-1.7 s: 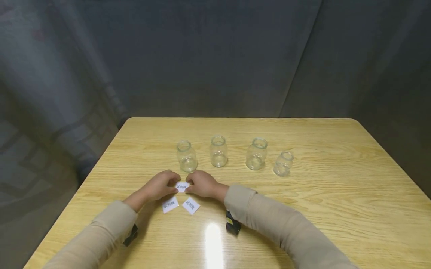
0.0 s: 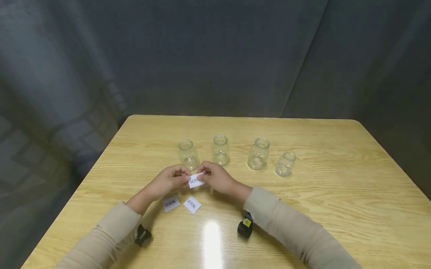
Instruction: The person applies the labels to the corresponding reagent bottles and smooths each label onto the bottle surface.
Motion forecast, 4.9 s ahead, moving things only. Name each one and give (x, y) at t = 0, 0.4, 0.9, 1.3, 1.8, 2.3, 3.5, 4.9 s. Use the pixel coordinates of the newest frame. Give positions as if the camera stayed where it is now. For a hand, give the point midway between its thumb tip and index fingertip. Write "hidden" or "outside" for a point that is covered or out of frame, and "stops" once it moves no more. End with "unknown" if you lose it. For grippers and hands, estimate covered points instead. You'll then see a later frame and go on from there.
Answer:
white printed label: (196, 180) (201, 179) (204, 180) (205, 180) (206, 176) (206, 180) (208, 185) (208, 187)
left hand: (191, 179) (194, 179) (197, 181) (199, 181) (199, 177) (205, 178) (208, 184) (207, 186)
right hand: (199, 178) (204, 176) (207, 178) (208, 178) (214, 171) (209, 179) (211, 184) (211, 188)

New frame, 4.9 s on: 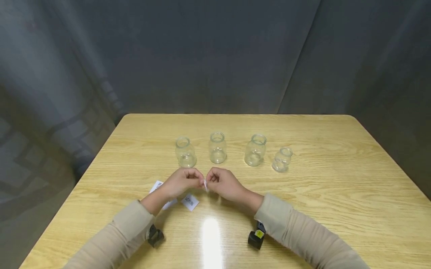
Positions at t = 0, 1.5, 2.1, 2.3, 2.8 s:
white printed label: (205, 185) (208, 183) (218, 175) (222, 176) (213, 180)
blank white backing paper: hidden (203, 185) (208, 186) (213, 195) (214, 195)
right hand: (208, 185) (210, 184) (225, 175) (226, 175) (216, 175)

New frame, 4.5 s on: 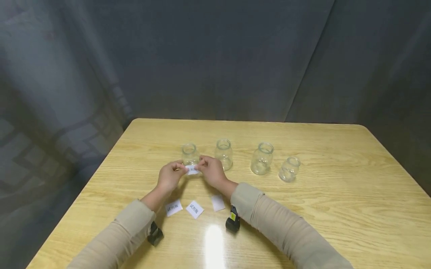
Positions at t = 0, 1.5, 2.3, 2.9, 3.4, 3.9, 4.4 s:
left hand: (188, 171) (186, 167) (182, 165) (190, 187) (192, 200) stops
right hand: (197, 168) (197, 160) (197, 158) (199, 182) (201, 205) (200, 208) (201, 209)

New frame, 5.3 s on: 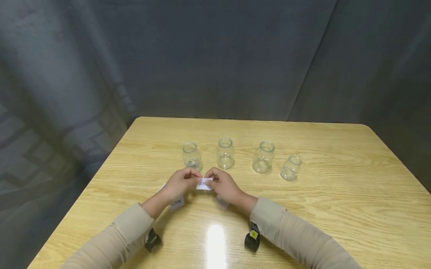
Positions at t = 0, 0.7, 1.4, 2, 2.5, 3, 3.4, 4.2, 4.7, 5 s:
white printed label: (205, 184) (213, 181) (216, 184) (218, 181) (221, 180) (221, 183) (222, 183) (223, 186) (225, 189) (227, 189)
left hand: (202, 180) (207, 178) (209, 184) (211, 181) (219, 181) (221, 186) (220, 186) (213, 184) (213, 187) (212, 188)
right hand: (207, 183) (216, 180) (218, 182) (226, 181) (224, 184) (222, 188) (224, 187) (227, 187) stops

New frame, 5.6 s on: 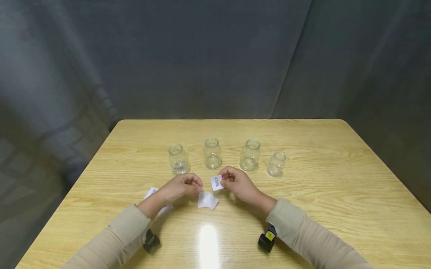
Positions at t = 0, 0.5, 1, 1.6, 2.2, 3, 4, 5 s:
white printed label: (218, 182) (216, 186) (215, 182) (215, 173) (216, 168) (215, 164) stops
left hand: (203, 191) (210, 187) (212, 183) (212, 174) (212, 169) (212, 165) (211, 163) (210, 159)
right hand: (222, 182) (219, 182) (220, 180) (224, 174) (223, 168) (222, 163) (221, 160) (221, 156)

